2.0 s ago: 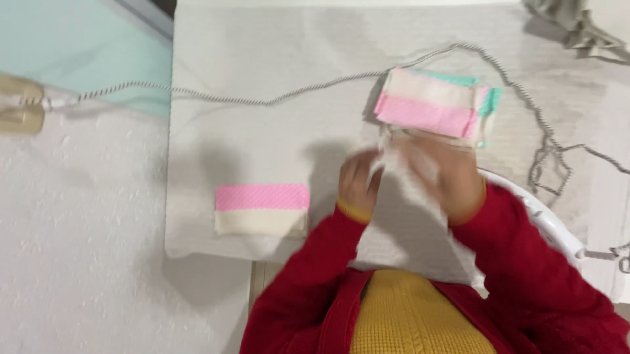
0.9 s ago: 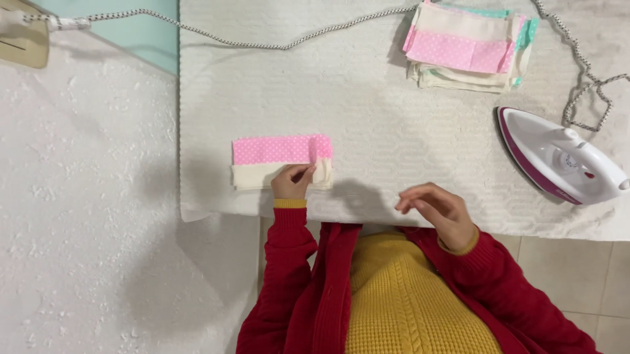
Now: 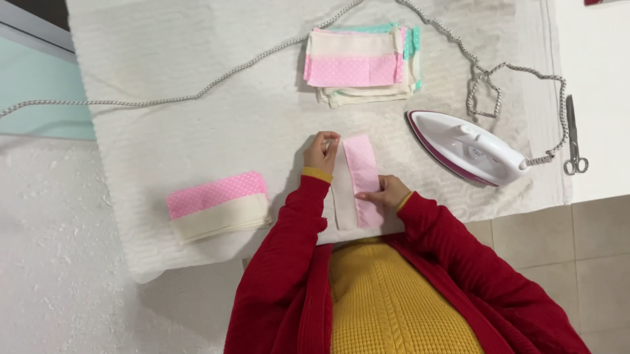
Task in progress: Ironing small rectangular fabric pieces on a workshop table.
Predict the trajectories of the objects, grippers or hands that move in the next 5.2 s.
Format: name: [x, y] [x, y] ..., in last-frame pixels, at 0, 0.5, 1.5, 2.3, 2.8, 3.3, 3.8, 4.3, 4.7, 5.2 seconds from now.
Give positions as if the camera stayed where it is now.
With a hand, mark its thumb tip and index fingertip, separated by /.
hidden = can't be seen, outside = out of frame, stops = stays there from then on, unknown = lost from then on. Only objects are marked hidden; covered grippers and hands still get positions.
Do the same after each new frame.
white and magenta iron: [466, 148] [466, 148] [466, 148] [466, 148] [424, 147] [400, 138] [396, 138] [395, 138] [378, 135] [370, 136]
left hand: [337, 141]/[336, 138] [345, 147]/[339, 130] [342, 149]/[345, 142] [332, 162]/[352, 141] [333, 163]/[354, 141] [333, 158]/[338, 150] [329, 158]/[335, 148] [323, 155]/[326, 147] [300, 165]/[305, 152] [297, 166]/[300, 150]
right hand: [361, 197]/[363, 195] [350, 142]/[353, 126] [357, 146]/[355, 140] [416, 132]/[415, 124] [421, 158]/[432, 135] [388, 151]/[398, 131] [385, 153]/[393, 132] [383, 152]/[391, 131] [363, 155]/[380, 137] [357, 155]/[374, 139]

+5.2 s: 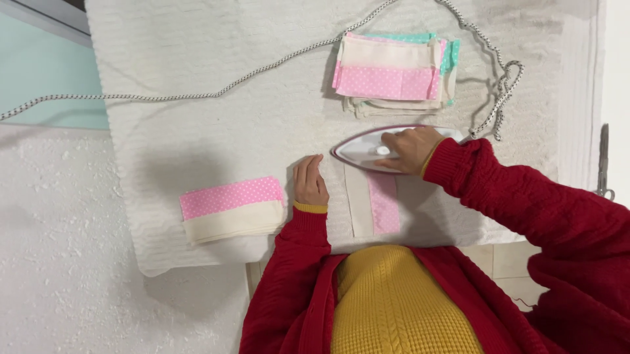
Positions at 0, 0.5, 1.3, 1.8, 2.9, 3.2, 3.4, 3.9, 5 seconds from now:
white and magenta iron: [394, 149] [397, 151] [447, 165] [400, 153] [391, 148] [391, 150] [391, 151] [394, 150] [474, 153]
pink and cream fabric piece: [372, 198] [372, 198] [372, 198] [372, 198] [372, 198] [372, 198] [372, 198] [372, 198] [344, 178]
left hand: [313, 171]/[319, 156] [320, 172]/[329, 157] [340, 175]/[351, 160] [332, 176]/[342, 166] [316, 171]/[322, 159] [316, 171]/[321, 159] [316, 171]/[322, 159] [318, 171]/[324, 156] [337, 136]/[330, 130]
right hand: [377, 167]/[396, 151] [380, 164]/[393, 147] [431, 171]/[448, 159] [381, 163]/[394, 142] [368, 158]/[386, 143] [370, 164]/[386, 148] [369, 164]/[386, 149] [375, 160]/[389, 142] [426, 139]/[440, 128]

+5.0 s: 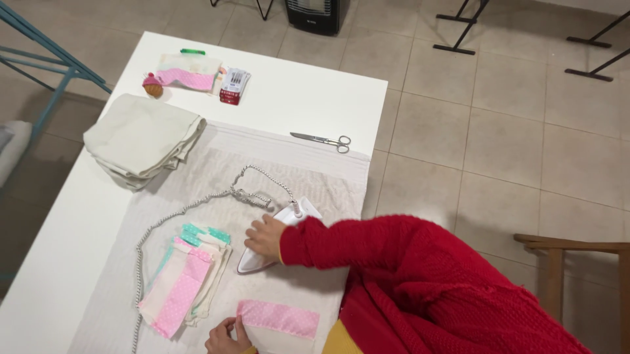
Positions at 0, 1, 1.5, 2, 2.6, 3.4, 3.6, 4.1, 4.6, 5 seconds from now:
white and magenta iron: [280, 234] [297, 247] stops
pink and cream fabric piece: [277, 326] [268, 331] [286, 327] [298, 340] [296, 337] [296, 339] [296, 339] [296, 340] [297, 338] [302, 333]
right hand: [262, 257]/[258, 243] [264, 306]/[246, 288] [257, 329]/[238, 322] [267, 329]/[246, 333] [270, 316]/[264, 313] [272, 316]/[263, 321] [274, 316]/[263, 321] [277, 310]/[265, 318] [279, 302]/[267, 309] [276, 288]/[263, 292]

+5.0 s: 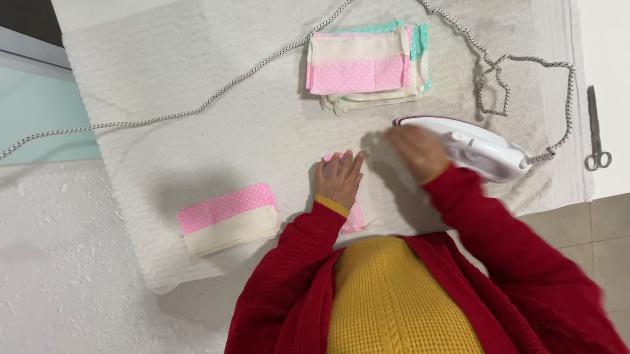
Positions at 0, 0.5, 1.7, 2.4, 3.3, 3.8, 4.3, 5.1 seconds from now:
white and magenta iron: [467, 148] [430, 156] [367, 144] [393, 145] [368, 142] [365, 142] [378, 146] [369, 147]
left hand: [361, 175]/[359, 152] [360, 174]/[358, 152] [303, 178]/[296, 167] [316, 161]/[316, 148] [304, 167]/[310, 165] [293, 176]/[297, 174] [299, 172]/[305, 155] [297, 175]/[295, 155]
right hand: [396, 146]/[389, 135] [422, 160]/[434, 142] [348, 162]/[362, 141] [381, 160]/[393, 141] [353, 155]/[368, 139] [349, 158]/[367, 142] [363, 163]/[378, 146] [353, 160]/[369, 143]

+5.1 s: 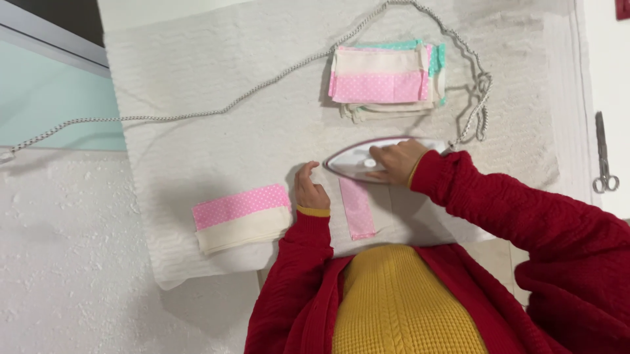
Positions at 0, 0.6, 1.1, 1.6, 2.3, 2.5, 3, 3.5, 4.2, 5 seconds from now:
white and magenta iron: [385, 160] [394, 160] [457, 171] [483, 172] stops
pink and cream fabric piece: [366, 202] [366, 202] [365, 199] [366, 197] [373, 73] [378, 75] stops
pink and cream fabric piece: hidden hidden hidden hidden hidden hidden hidden hidden [332, 218] [240, 215]
pink and cream fabric piece: [242, 217] [242, 217] [242, 217] [242, 217] [242, 217] [242, 217] [242, 217] [231, 215] [333, 216] [240, 216]
left hand: [312, 184]/[313, 164] [315, 178]/[319, 161] [361, 164]/[357, 160] [363, 166]/[360, 161] [329, 77]/[316, 61] [346, 167]/[342, 158] [274, 212]/[264, 211] [247, 223]/[246, 219] [306, 193]/[304, 181] [285, 222]/[271, 219]
right hand: [368, 172]/[384, 157] [377, 173]/[390, 158] [445, 176]/[461, 159] [399, 184]/[404, 156] [411, 70]/[422, 33] [392, 108]/[396, 84] [370, 188]/[370, 176] [323, 210]/[318, 195] [351, 240]/[341, 224] [285, 199]/[283, 185]

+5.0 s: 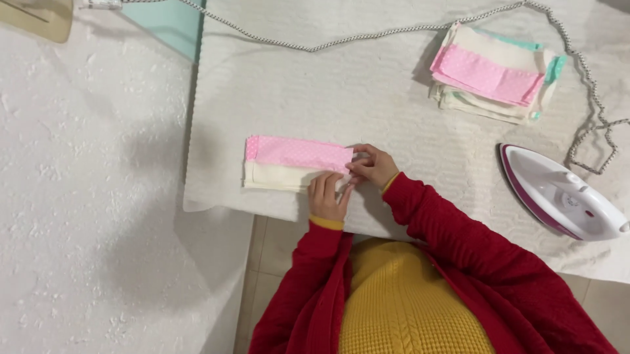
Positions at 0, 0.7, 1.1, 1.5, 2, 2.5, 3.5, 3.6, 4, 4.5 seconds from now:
pink and cream fabric piece: [303, 164] [304, 167] [315, 164] [413, 189] [432, 205] [436, 203] [441, 201] stops
left hand: [348, 185]/[338, 176] [338, 178]/[338, 175] [287, 173]/[290, 168] [420, 214]/[420, 211] [447, 225]/[449, 214] [440, 162]/[439, 156] [424, 158]/[430, 155] [421, 159]/[428, 155] [416, 161]/[425, 155] [421, 179]/[438, 161]
right hand: [351, 165]/[350, 152] [351, 176]/[350, 153] [360, 163]/[359, 158] [432, 169]/[411, 168] [447, 180]/[451, 165] [453, 165]/[455, 150] [446, 162]/[449, 158] [446, 163]/[449, 159] [444, 164]/[447, 159] [449, 165]/[452, 157]

